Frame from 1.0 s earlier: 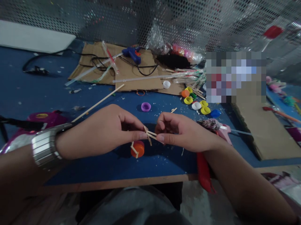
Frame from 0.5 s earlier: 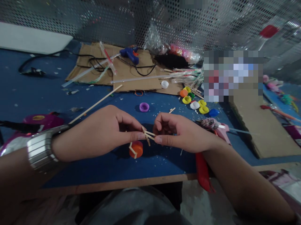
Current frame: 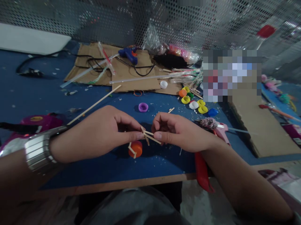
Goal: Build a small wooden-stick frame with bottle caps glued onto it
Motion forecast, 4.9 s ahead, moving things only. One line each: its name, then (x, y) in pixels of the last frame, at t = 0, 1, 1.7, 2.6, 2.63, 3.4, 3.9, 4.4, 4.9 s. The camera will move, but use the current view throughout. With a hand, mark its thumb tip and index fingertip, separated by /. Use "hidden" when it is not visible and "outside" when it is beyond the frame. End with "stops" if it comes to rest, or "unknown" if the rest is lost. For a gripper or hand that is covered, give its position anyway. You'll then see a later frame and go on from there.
wooden-stick frame with orange bottle cap: (139, 142) (144, 138) (142, 133) (137, 117) (137, 117) (137, 116) (136, 116) (134, 113) (134, 111)
short wooden stick: hidden hidden hidden (165, 115) (165, 115) (165, 114) (158, 136) (158, 134) (158, 129)
left hand: (147, 137)/(145, 135) (149, 132)/(148, 132) (147, 130)/(149, 130) (133, 115)/(140, 118) (131, 115)/(138, 118) (131, 111)/(138, 115) (134, 125)/(146, 125) (118, 121)/(115, 116) (124, 115)/(122, 115)
right hand: (149, 139)/(159, 133) (167, 103)/(162, 113) (147, 139)/(151, 130) (165, 114)/(166, 114) (164, 115)/(165, 116) (170, 111)/(165, 113) (166, 133)/(163, 137) (166, 134)/(164, 137) (167, 125)/(166, 128)

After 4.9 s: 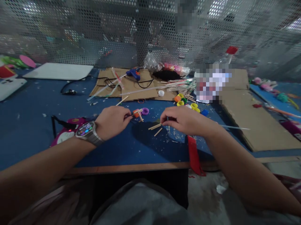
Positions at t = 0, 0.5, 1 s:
short wooden stick: (157, 126) (157, 113) (152, 123)
right hand: (163, 122)/(163, 125) (165, 112)/(161, 109) (158, 121)/(157, 117)

